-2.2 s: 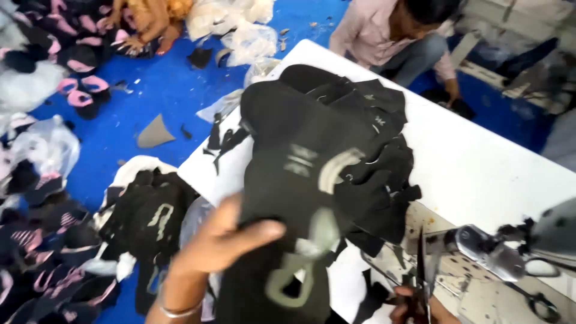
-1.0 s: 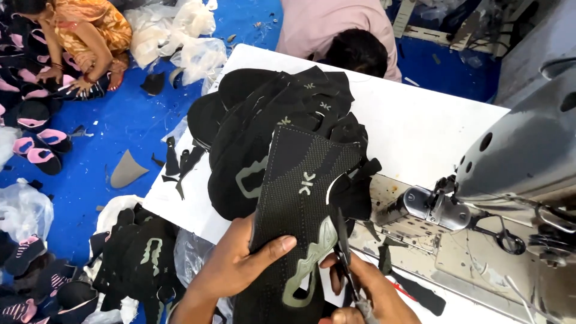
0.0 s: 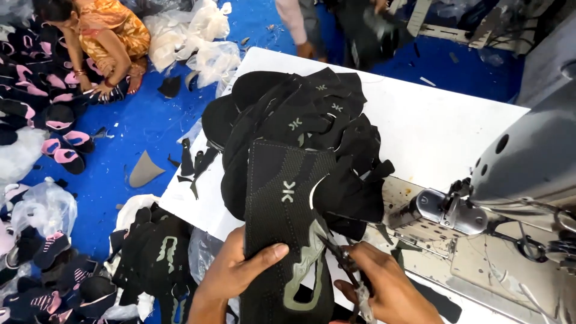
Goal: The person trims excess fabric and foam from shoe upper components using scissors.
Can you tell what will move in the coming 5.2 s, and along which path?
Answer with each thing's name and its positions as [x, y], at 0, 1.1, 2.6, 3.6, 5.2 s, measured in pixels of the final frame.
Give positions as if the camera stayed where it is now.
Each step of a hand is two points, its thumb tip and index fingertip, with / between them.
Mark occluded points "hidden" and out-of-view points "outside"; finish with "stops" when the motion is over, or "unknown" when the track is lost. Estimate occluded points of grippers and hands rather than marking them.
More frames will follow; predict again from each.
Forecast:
black shoe upper with green trim: [286, 238] [282, 245] [308, 248] [308, 248] [304, 251]
scissors with cloth-wrapped handle: [347, 265] [342, 271] [364, 274] [363, 265] [364, 251]
left hand: [282, 248]/[282, 245] [277, 257]/[278, 250] [303, 264]/[305, 258] [300, 264]/[302, 237] [298, 253]/[298, 250]
right hand: [339, 286]/[344, 259] outside/[335, 286] [357, 312]/[366, 265] [357, 295]/[358, 252] [361, 286]/[359, 232]

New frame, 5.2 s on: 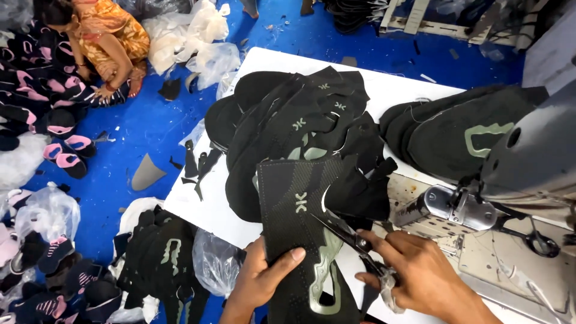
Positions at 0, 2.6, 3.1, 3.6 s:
black shoe upper with green trim: [304, 248] [279, 164] stops
scissors with cloth-wrapped handle: [364, 248] [385, 232] stops
black-handled scissors: [531, 238] hidden [532, 271] [436, 310]
right hand: [361, 282]/[358, 228] [492, 257]/[503, 251] [551, 279]/[532, 274] [434, 323]/[404, 315]

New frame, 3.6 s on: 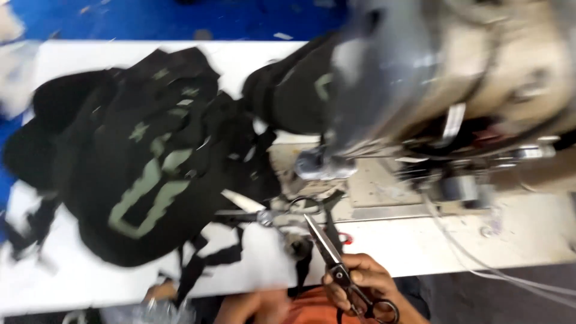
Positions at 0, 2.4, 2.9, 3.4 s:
black shoe upper with green trim: [144, 184] [144, 184] [144, 184] [120, 200]
scissors with cloth-wrapped handle: [272, 219] [323, 228] [359, 196] [359, 196]
black-handled scissors: [342, 274] [276, 312] hidden hidden
left hand: [275, 298]/[278, 274] [302, 235]/[306, 219] [296, 229]/[293, 216] [145, 257]/[129, 230]
right hand: [352, 272]/[328, 277] outside/[320, 322] unknown

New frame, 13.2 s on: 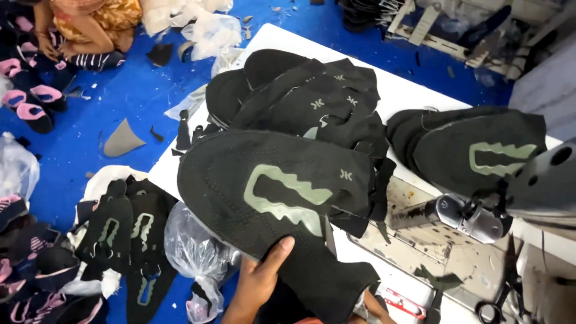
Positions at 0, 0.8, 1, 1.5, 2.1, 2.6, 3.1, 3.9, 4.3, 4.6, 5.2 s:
black shoe upper with green trim: [279, 202] [296, 212] [297, 213] [288, 211] [274, 216] [277, 219] [292, 219] [303, 220] [300, 227] [294, 230] [317, 237]
scissors with cloth-wrapped handle: hidden hidden [329, 264] [331, 259] [322, 256] [323, 259] [323, 270] [327, 273] [327, 272] [322, 271] [331, 279]
left hand: [290, 248]/[289, 234] [299, 256]/[298, 244] [287, 246]/[286, 230] [287, 250]/[284, 238] [277, 251]/[276, 238] [279, 258]/[277, 247] [269, 242]/[270, 223] [279, 239]/[281, 226] [289, 251]/[285, 237] [282, 244]/[284, 224] [292, 259]/[288, 252]

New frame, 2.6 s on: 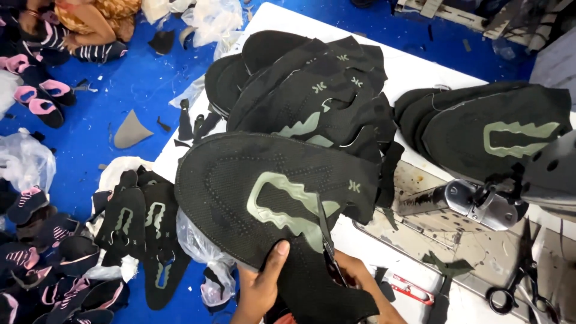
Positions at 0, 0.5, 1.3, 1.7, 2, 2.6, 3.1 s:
black shoe upper with green trim: [281, 209] [294, 208] [304, 210] [301, 217] [295, 219] [318, 227] [312, 224]
scissors with cloth-wrapped handle: [329, 248] [329, 258] [333, 262] [333, 260] [327, 259] [338, 267] [337, 265]
left hand: [283, 248]/[281, 237] [271, 232]/[272, 212] [280, 229]/[282, 216] [290, 241]/[286, 227] [282, 234]/[285, 214] [293, 249]/[290, 242] [295, 249]/[290, 235]
right hand: [337, 294]/[333, 255] [335, 304]/[333, 278] [330, 307]/[326, 287] [332, 308]/[339, 269] [325, 315]/[319, 272] [345, 306]/[331, 268] [336, 311]/[333, 262]

